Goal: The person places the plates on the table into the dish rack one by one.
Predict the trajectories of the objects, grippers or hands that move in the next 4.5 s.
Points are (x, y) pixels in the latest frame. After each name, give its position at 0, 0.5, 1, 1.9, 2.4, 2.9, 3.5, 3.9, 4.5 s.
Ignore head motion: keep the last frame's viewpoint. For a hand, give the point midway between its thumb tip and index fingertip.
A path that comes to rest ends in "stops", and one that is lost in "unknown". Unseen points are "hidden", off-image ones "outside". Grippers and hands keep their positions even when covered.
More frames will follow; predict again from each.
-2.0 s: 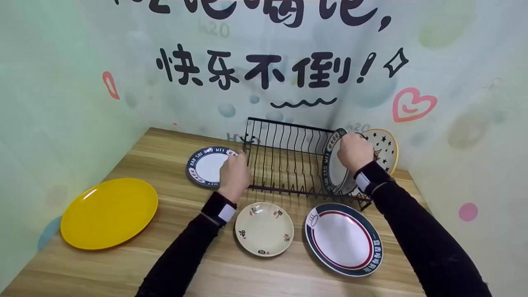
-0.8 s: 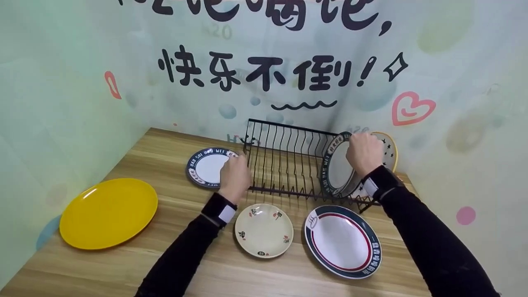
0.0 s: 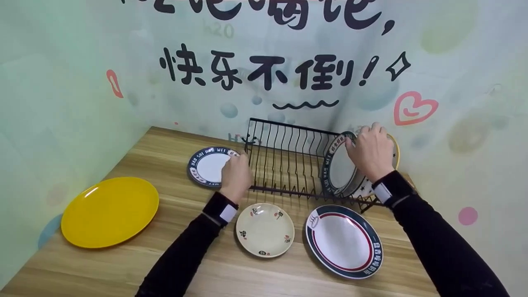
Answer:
right hand: (354, 135) (381, 155) (401, 194) (379, 234) (375, 236) (371, 236) (368, 239) stops

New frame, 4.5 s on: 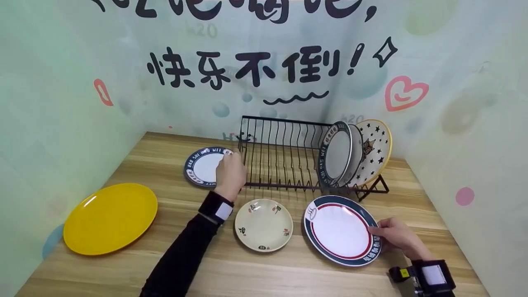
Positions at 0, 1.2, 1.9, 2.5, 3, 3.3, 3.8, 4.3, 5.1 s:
right hand: (368, 229) (366, 223) (365, 215) (363, 215) (362, 212) (361, 212) (362, 208) stops

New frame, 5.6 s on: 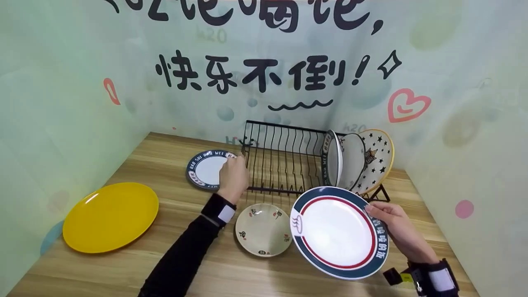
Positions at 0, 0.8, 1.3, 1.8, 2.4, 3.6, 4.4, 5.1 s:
large white plate with teal rim and red ring: (339, 233) (336, 185) (330, 158) (321, 140) (328, 148) (323, 158) (329, 163) (333, 164)
right hand: (361, 205) (366, 166) (358, 134) (335, 125) (331, 126) (325, 137) (340, 138) (345, 132)

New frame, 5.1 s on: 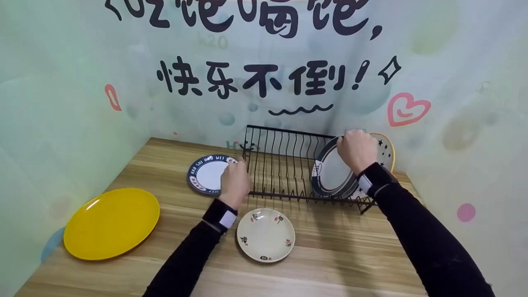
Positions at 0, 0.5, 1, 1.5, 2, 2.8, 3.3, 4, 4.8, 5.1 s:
yellow plate: (111, 224) (111, 224) (111, 224) (111, 224) (111, 224) (111, 224) (111, 224) (115, 223) (142, 204) (141, 204)
left hand: (243, 164) (243, 162) (243, 165) (245, 165) (243, 163) (243, 164) (201, 171) (172, 188) (182, 187) (183, 186)
right hand: (345, 136) (354, 135) (386, 144) (393, 185) (382, 189) stops

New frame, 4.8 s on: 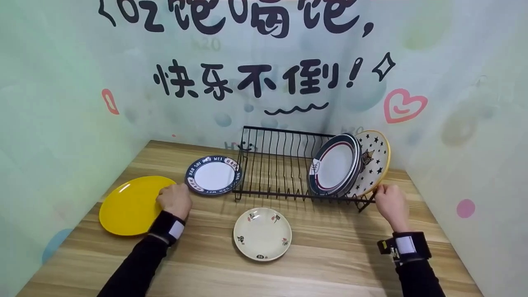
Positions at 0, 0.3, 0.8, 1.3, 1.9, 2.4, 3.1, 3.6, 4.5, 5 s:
yellow plate: (139, 205) (138, 205) (138, 195) (146, 184) (163, 151) (194, 130) (257, 128) (290, 154) (311, 178) (313, 177)
left hand: (180, 188) (180, 187) (172, 176) (172, 166) (183, 150) (206, 143) (264, 153) (294, 182) (310, 207) (312, 206)
right hand: (380, 187) (380, 186) (380, 186) (380, 186) (379, 186) (392, 176) (378, 165) (356, 169) (343, 171) (344, 174)

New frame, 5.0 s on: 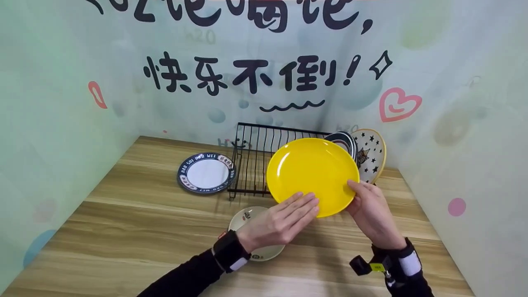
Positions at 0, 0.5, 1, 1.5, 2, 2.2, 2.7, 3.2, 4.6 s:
yellow plate: (313, 177) (314, 177) (319, 174) (320, 174) (321, 174) (321, 174) (320, 174) (320, 175) (328, 151)
left hand: (310, 206) (309, 203) (299, 188) (254, 148) (232, 152) (231, 154) (233, 161) stops
right hand: (342, 173) (343, 174) (346, 172) (348, 173) (348, 173) (348, 172) (347, 173) (348, 173) (349, 133)

